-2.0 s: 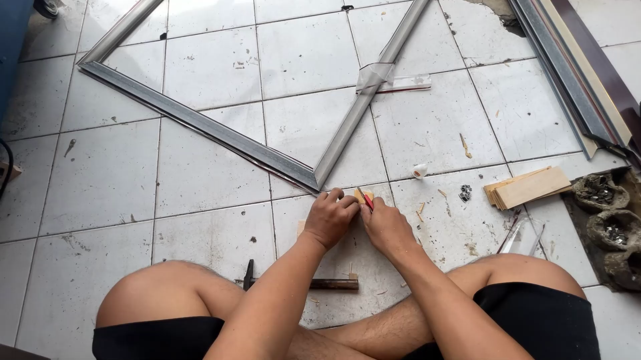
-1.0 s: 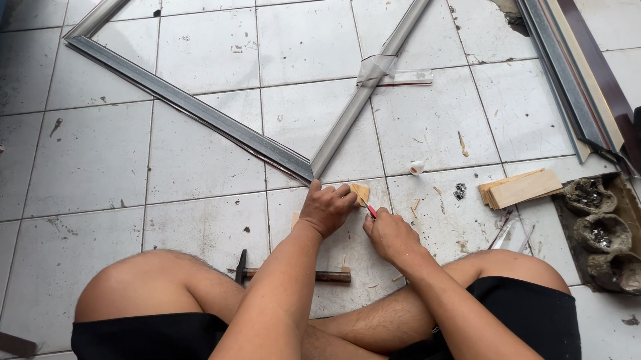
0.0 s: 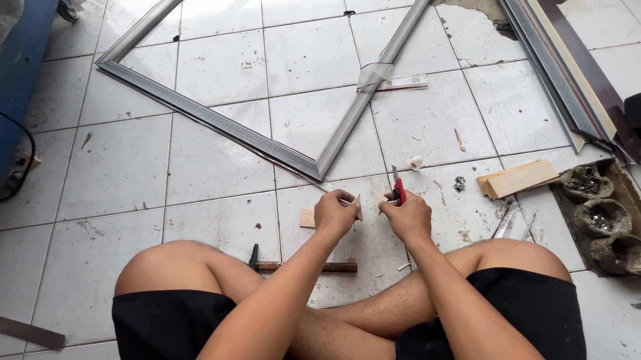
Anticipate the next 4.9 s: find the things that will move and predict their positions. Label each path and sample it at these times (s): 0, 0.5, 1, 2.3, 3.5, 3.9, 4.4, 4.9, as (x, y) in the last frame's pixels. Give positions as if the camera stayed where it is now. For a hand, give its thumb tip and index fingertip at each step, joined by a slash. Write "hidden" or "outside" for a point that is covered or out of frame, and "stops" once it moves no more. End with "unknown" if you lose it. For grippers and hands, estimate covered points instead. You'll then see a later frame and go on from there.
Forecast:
red utility knife: (400, 190) (376, 210) (372, 216) (356, 228) (380, 208) (381, 205) (359, 221) (361, 223)
small triangular wood piece: (357, 205) (349, 207) (344, 213) (338, 212) (351, 212) (360, 206) (344, 207) (346, 208)
small triangular wood piece: (382, 200) (386, 205) (391, 211) stops
left hand: (356, 207)/(355, 202) (351, 209)/(347, 205) (341, 215)/(345, 220) (332, 211)/(338, 218) (347, 209)/(350, 218) (358, 209)/(361, 218) (338, 206)/(336, 209) (338, 205)/(339, 209)
right hand: (383, 205)/(387, 197) (353, 218)/(357, 214) (359, 218)/(363, 221) (350, 226)/(363, 240) (361, 207)/(371, 222) (360, 205)/(364, 215) (354, 217)/(368, 237) (355, 220)/(371, 235)

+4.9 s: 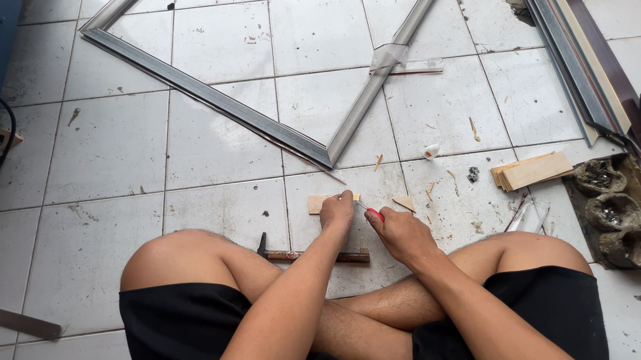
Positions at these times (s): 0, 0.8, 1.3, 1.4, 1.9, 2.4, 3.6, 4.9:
red utility knife: (375, 214) (373, 207) (381, 208) (374, 210) (371, 205) hidden hidden (408, 202)
small triangular wood piece: (356, 198) (355, 198) (355, 197) (356, 198) (357, 200) (357, 191) (326, 149) (309, 141)
small white glue bottle: (431, 151) (431, 151) (431, 151) (431, 151) (431, 151) (431, 151) (431, 151) (345, 164)
left hand: (348, 195)/(347, 199) (349, 196)/(351, 202) (349, 196)/(351, 202) (349, 196)/(352, 203) (349, 196)/(352, 204) (357, 192)/(359, 199) (319, 151)/(317, 145) (312, 148)/(307, 138)
right hand: (370, 211)/(384, 226) (370, 201)/(381, 221) (376, 203)/(389, 226) (369, 206)/(384, 227) (368, 199)/(382, 219) (361, 187)/(356, 183) (351, 138)/(352, 143) (340, 161)/(345, 164)

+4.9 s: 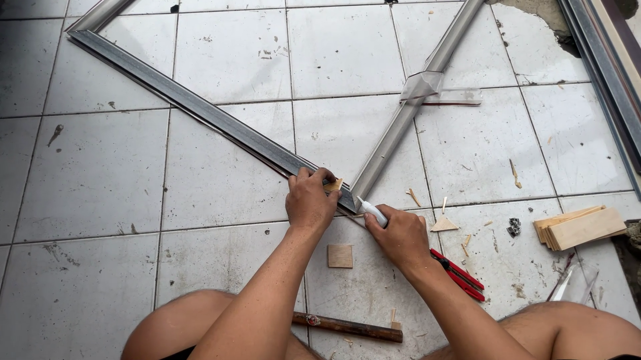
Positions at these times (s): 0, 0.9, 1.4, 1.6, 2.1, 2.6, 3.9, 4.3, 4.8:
small triangular wood piece: (334, 185) (334, 186) (333, 186) (334, 186) (333, 185) (333, 184) (350, 192) (350, 192) (353, 196)
small white glue bottle: (373, 212) (372, 211) (377, 209) (372, 211) (363, 215) (361, 210) (424, 179) stops
right hand: (370, 213)/(374, 213) (370, 212)/(373, 215) (375, 210)/(377, 214) (369, 212)/(373, 214) (361, 216)/(365, 220) (359, 210)/(362, 214) (415, 186)/(429, 175) (388, 211)/(405, 198) (353, 206)/(371, 186)

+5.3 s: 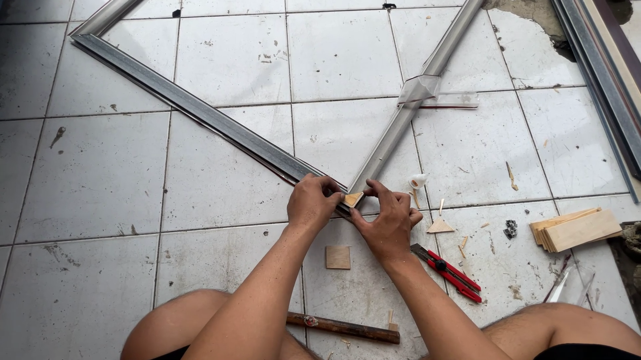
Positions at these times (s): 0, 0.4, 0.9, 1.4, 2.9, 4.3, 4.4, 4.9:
left hand: (338, 196)/(338, 194) (340, 196)/(339, 195) (341, 199)/(344, 197) (340, 200)/(345, 196) (330, 214)/(344, 195) (333, 224)/(336, 196) (332, 222)/(336, 198) (350, 211)/(345, 214)
right hand: (353, 209)/(367, 182) (355, 209)/(362, 190) (363, 222)/(355, 201) (365, 227)/(348, 205) (365, 227)/(357, 197) (363, 226)/(356, 197) (363, 227)/(358, 197) (366, 226)/(362, 202)

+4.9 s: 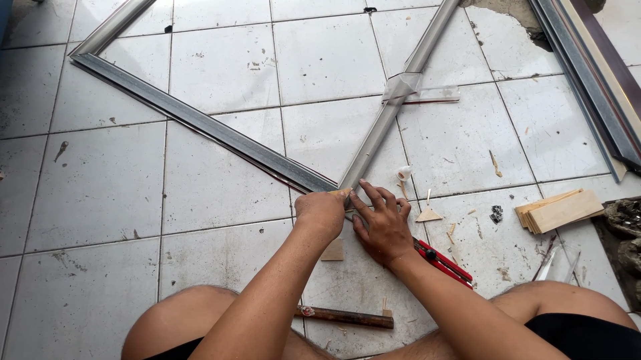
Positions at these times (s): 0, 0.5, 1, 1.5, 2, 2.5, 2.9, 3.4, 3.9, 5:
silver picture frame: (402, 88) (404, 87) (406, 84) (411, 63) (415, 43) (419, 35) (429, 21) (425, 61) (418, 68) (443, 27)
small triangular wood piece: (344, 193) (350, 191) (350, 187) (344, 177) (335, 167) (339, 166) (316, 169) (284, 175) (259, 170) (200, 164)
left hand: (339, 203)/(335, 207) (354, 207)/(344, 186) (357, 198)/(344, 169) (352, 183)/(338, 147) (269, 127)/(255, 127) (267, 124)/(250, 118) (246, 122)/(234, 111) (227, 116)/(222, 100) (229, 146)/(230, 142) (243, 124)/(249, 112)
right hand: (355, 217)/(351, 194) (355, 215)/(366, 216) (361, 194)/(364, 204) (367, 128)/(362, 132) (368, 106)/(367, 107) (371, 94)/(379, 87) (360, 93)/(370, 78) (343, 114)/(358, 96) (321, 113)/(340, 101) (436, 15)/(439, 23)

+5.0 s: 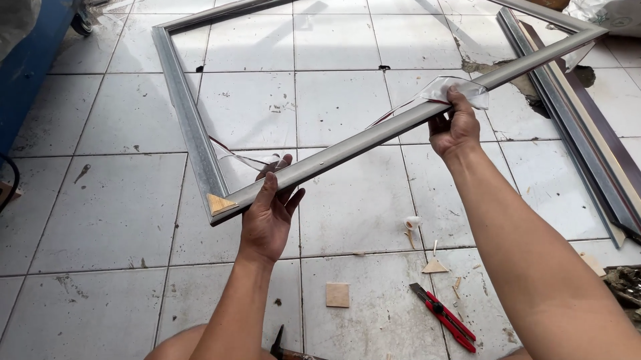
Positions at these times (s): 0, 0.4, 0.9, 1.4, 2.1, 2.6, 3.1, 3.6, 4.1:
silver picture frame: (453, 97) (450, 117) (435, 157) (410, 167) (369, 156) (266, 122) (273, 129) (238, 126) (224, 132)
small triangular wood piece: (220, 204) (173, 162) (167, 153) hidden hidden (34, 24) (123, 22) (125, 30) (126, 39)
left hand: (269, 174)/(275, 161) (214, 145)/(229, 140) (224, 151)/(248, 145) (339, 172)/(339, 160) (315, 145)/(311, 134) (242, 98)/(249, 99) (262, 117)/(260, 116) (222, 109)/(228, 112) (289, 198)/(304, 211)
right hand: (448, 87)/(449, 93) (440, 106)/(446, 111) (423, 144)/(430, 149) (515, 148)/(511, 156) (540, 146)/(542, 157) (441, 142)/(448, 148) (416, 180)/(431, 184) (358, 178)/(376, 183) (363, 198)/(364, 205)

